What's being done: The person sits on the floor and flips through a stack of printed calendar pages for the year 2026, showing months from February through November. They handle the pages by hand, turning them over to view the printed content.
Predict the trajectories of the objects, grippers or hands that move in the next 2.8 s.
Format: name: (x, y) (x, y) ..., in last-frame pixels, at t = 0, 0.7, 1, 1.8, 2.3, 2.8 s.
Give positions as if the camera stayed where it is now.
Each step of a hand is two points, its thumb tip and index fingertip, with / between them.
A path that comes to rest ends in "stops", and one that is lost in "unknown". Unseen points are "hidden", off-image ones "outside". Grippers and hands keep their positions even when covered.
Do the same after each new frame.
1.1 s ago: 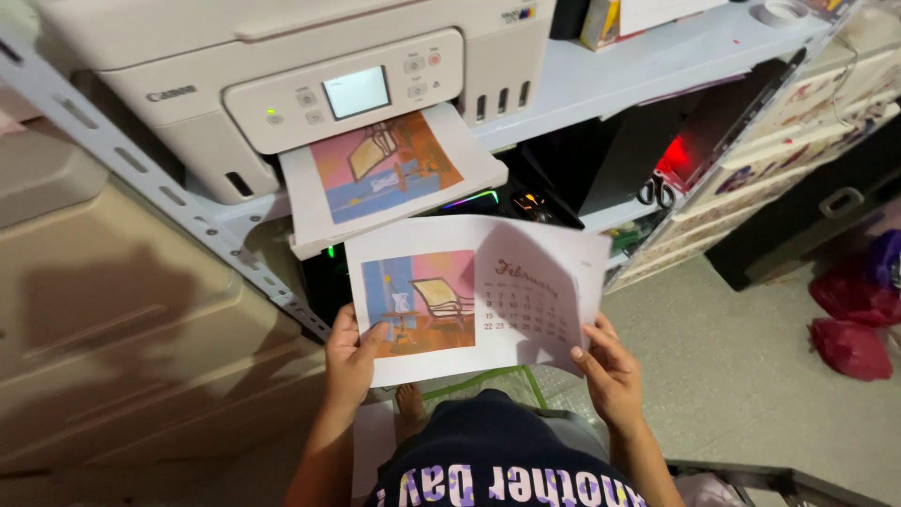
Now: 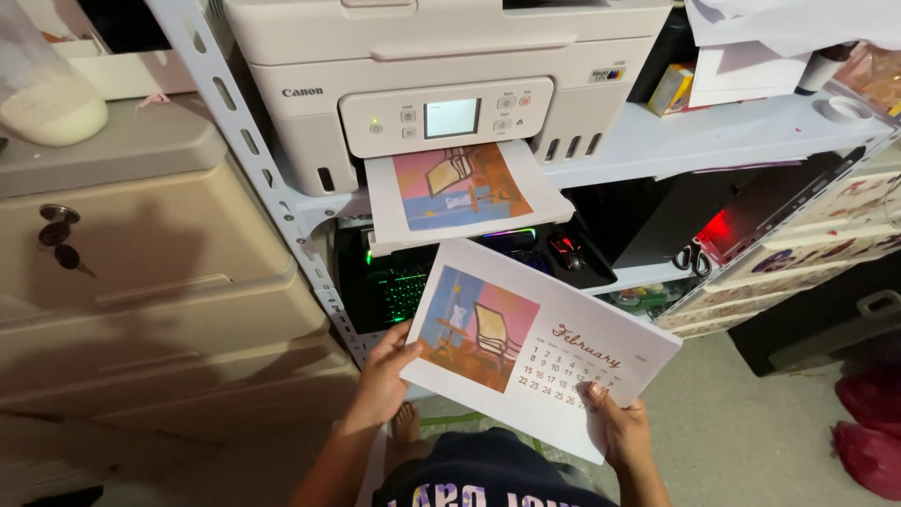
stack of February calendar pages: (535, 346) (533, 354) (496, 347) (426, 344) (484, 353) (533, 352)
left hand: (418, 345)/(421, 321) (421, 340)/(428, 324) (374, 338)/(384, 322) (302, 366)/(295, 326) (363, 347)/(360, 303) (416, 351)/(406, 291)
right hand: (590, 389)/(601, 361) (590, 393)/(590, 371) (552, 381)/(556, 355) (490, 375)/(491, 352) (542, 395)/(548, 373) (594, 398)/(596, 376)

